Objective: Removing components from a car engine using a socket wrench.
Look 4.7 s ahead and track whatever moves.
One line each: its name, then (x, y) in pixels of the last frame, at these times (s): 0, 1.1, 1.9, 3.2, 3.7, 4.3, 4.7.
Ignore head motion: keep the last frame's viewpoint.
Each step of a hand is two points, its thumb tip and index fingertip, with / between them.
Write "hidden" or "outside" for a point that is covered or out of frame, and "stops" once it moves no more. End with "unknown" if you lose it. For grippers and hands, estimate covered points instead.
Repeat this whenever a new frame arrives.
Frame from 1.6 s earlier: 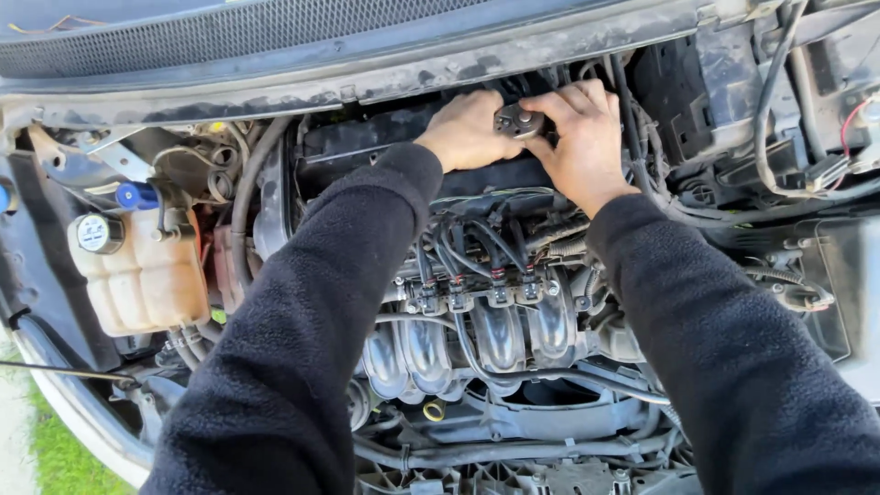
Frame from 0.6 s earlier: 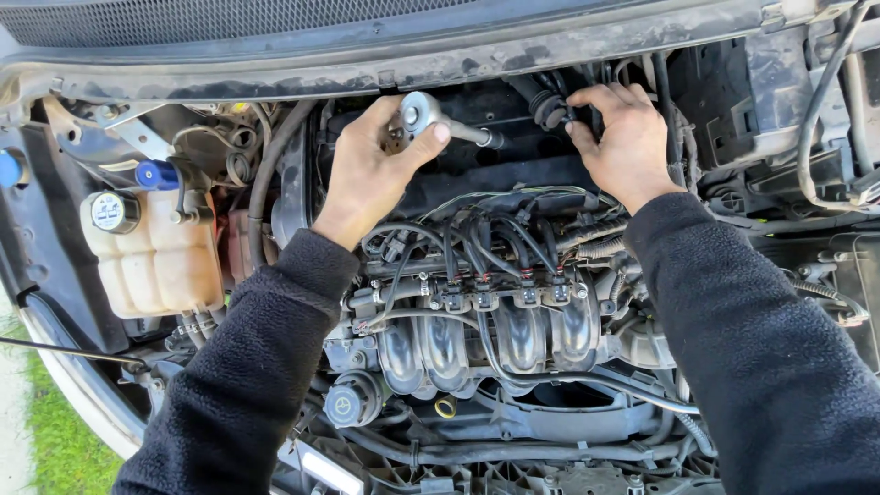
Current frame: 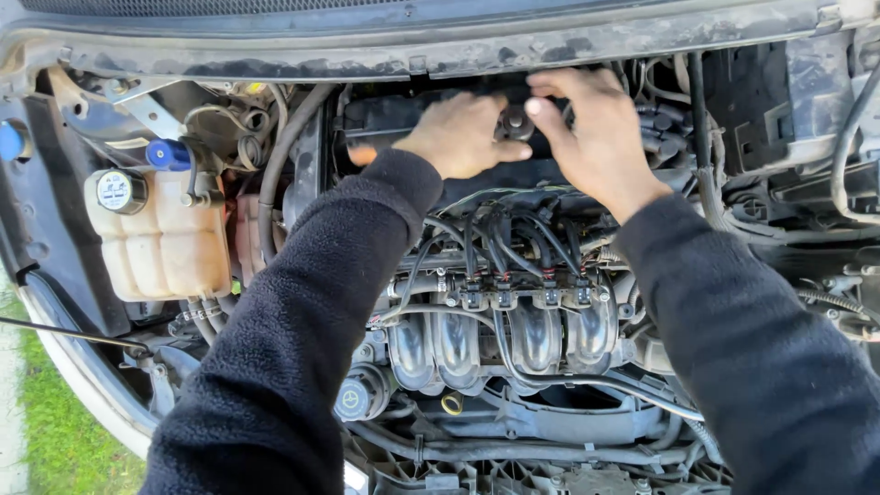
ratchet wrench with black and orange handle: (447, 138) (443, 81) (438, 115) (482, 171) (444, 111) (472, 164) (442, 99)
left hand: (516, 153)/(495, 126) (490, 56)/(463, 60) (407, 116)/(420, 109) (505, 150)/(472, 172) (470, 112)/(461, 112) (478, 149)/(474, 136) (477, 105)/(475, 110)
right hand: (539, 111)/(538, 77) (475, 78)/(491, 89) (499, 88)/(495, 98) (524, 96)/(518, 73) (507, 109)/(510, 89) (510, 95)/(511, 75) (507, 102)/(507, 84)

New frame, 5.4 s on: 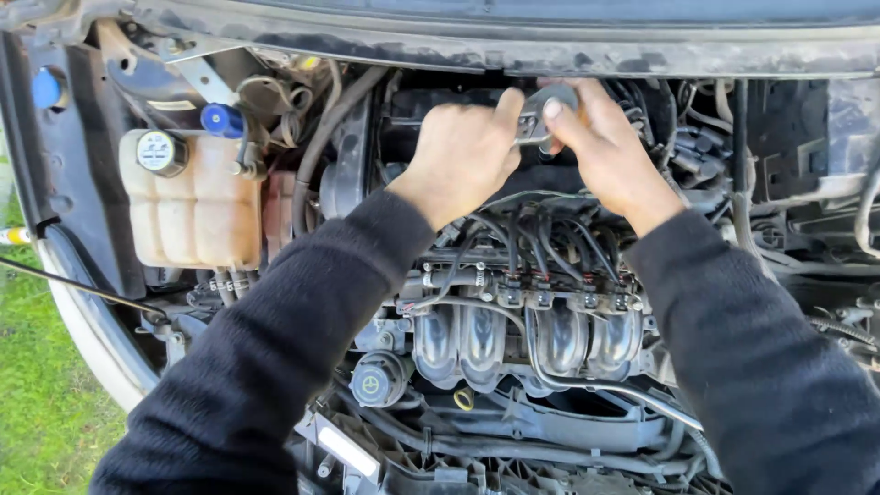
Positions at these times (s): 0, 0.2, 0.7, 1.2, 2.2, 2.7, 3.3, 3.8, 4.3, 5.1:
ratchet wrench with black and orange handle: (488, 133) (435, 146) (431, 150) (423, 102) (424, 129) (501, 178) (421, 128) (421, 128) (436, 147) (435, 122)
left hand: (504, 142)/(500, 118) (441, 149)/(444, 109) (444, 158)/(440, 137) (451, 125)/(443, 102) (475, 130)/(412, 131) (511, 213)/(505, 219) (441, 122)/(433, 123) (439, 127)/(435, 111) (454, 144)/(455, 142) (466, 119)/(460, 118)
right hand: (552, 109)/(541, 87) (488, 130)/(472, 104) (480, 135)/(467, 120) (489, 115)/(498, 122) (472, 70)/(477, 104) (482, 68)/(483, 88) (473, 107)/(496, 116) (483, 107)/(487, 103) (491, 106)/(499, 93) (498, 100)/(499, 95)

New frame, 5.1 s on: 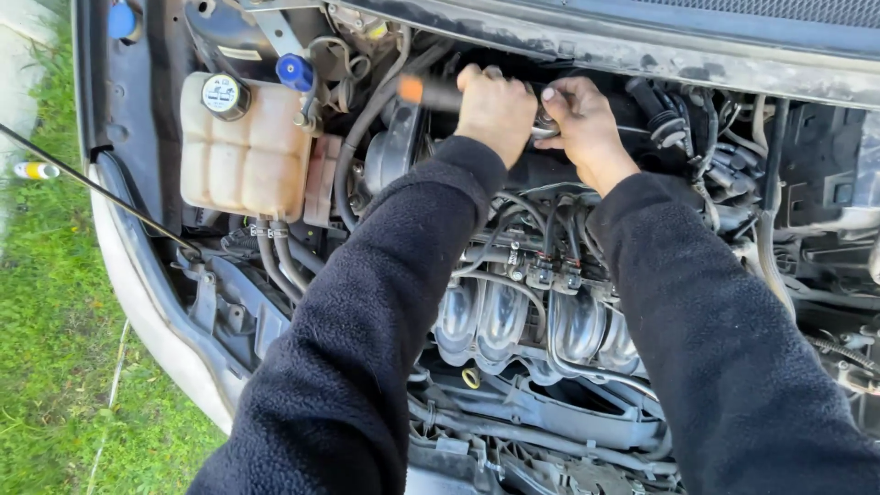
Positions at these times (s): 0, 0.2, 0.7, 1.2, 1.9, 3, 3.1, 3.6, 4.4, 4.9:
ratchet wrench with black and orange handle: (481, 107) (527, 166) (522, 138) (449, 175) (438, 179) (417, 155) (421, 155) (449, 149) (449, 154) (427, 137)
long metal socket extension: hidden hidden hidden (536, 127) (542, 130) (480, 116) (480, 118) hidden hidden hidden
left hand: (513, 107)/(506, 107) (545, 144)/(534, 139) (549, 108)/(539, 117) (459, 107)/(473, 120) (438, 109)/(459, 123) (436, 77)/(448, 97) (448, 80)/(457, 97) (474, 93)/(478, 96) (456, 174)/(456, 162) (446, 137)/(425, 134)
right hand: (547, 93)/(547, 90) (551, 86)/(545, 85) (574, 103)/(551, 95) (524, 139)/(541, 125) (529, 140)/(546, 122) (469, 132)/(478, 121) (469, 136)/(469, 118) (479, 132)/(483, 127) (482, 146)/(471, 80) (482, 99)/(463, 83)

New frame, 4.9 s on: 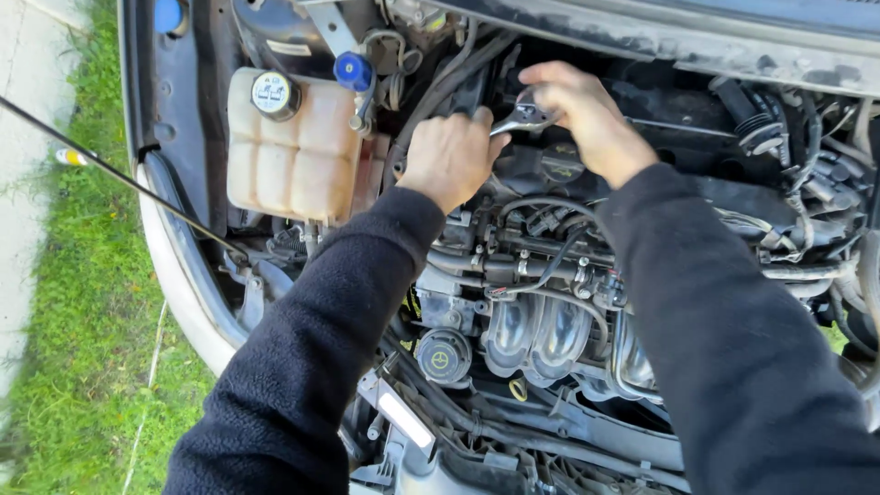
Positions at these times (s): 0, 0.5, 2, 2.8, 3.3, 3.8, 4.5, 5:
ratchet wrench with black and orange handle: (478, 135) (451, 138) (464, 135) (518, 146) (557, 127) outside outside outside
left hand: (499, 136)/(476, 131) (486, 145)/(447, 135) (502, 108)/(495, 124) (528, 118)/(520, 132) (589, 116)/(563, 105) (563, 14)/outside (336, 129)/(308, 94) (327, 135)/(310, 99)
right hand: (544, 98)/(522, 79) (525, 53)/(517, 87) (528, 77)/(518, 112) (557, 65)/(522, 101) (538, 88)/(532, 93) (516, 137)/(533, 121) (519, 126)/(532, 110) (522, 146)/(539, 117)

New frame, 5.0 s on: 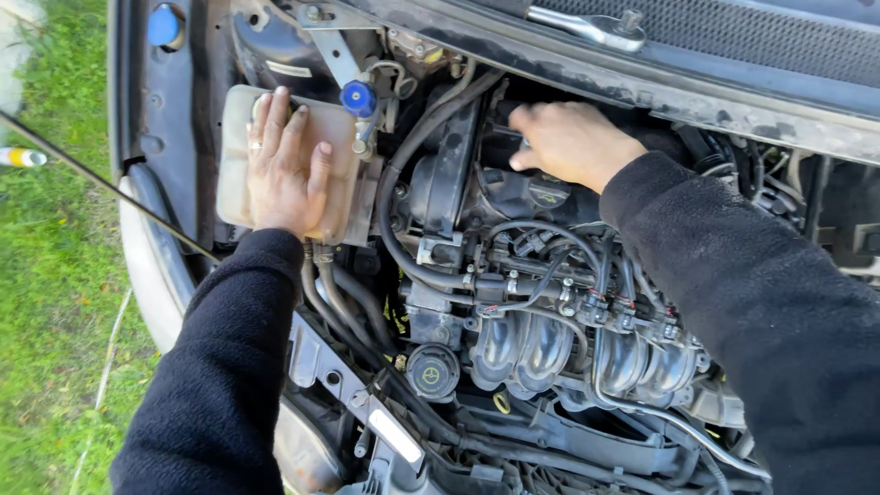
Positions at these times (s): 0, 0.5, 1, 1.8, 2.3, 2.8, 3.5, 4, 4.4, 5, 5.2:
right hand: (517, 160)/(532, 133) (549, 156)/(519, 156) (518, 149)/(521, 146) (519, 149)/(532, 140) (503, 144)/(540, 122) (535, 158)/(516, 153) (509, 141)/(549, 133) (527, 159)/(517, 143) (501, 141)/(540, 121) (502, 137)/(547, 120) (545, 155)/(514, 144)

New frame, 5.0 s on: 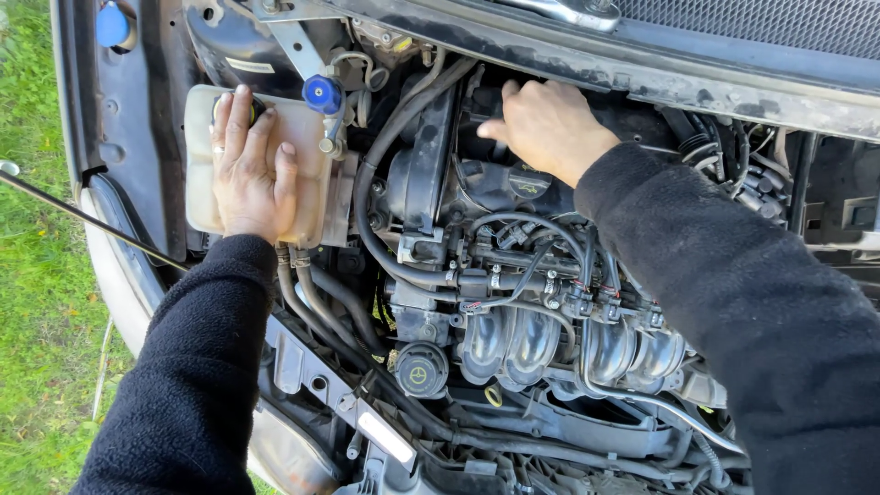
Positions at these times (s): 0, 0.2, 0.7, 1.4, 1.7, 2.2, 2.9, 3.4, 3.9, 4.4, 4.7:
long metal socket extension: (499, 141) (499, 141) hidden hidden hidden (496, 135) (502, 136) (588, 146) (564, 146) (569, 146) (572, 144)
right hand: (480, 126)/(527, 106) (526, 142)/(493, 132) (496, 131)/(514, 126) (537, 143)/(505, 143) (502, 136)/(512, 130) (499, 151)/(488, 121) (508, 126)/(500, 112) (600, 149)/(597, 134) (556, 156)/(568, 144) (556, 164)/(572, 124) (556, 158)/(569, 119)

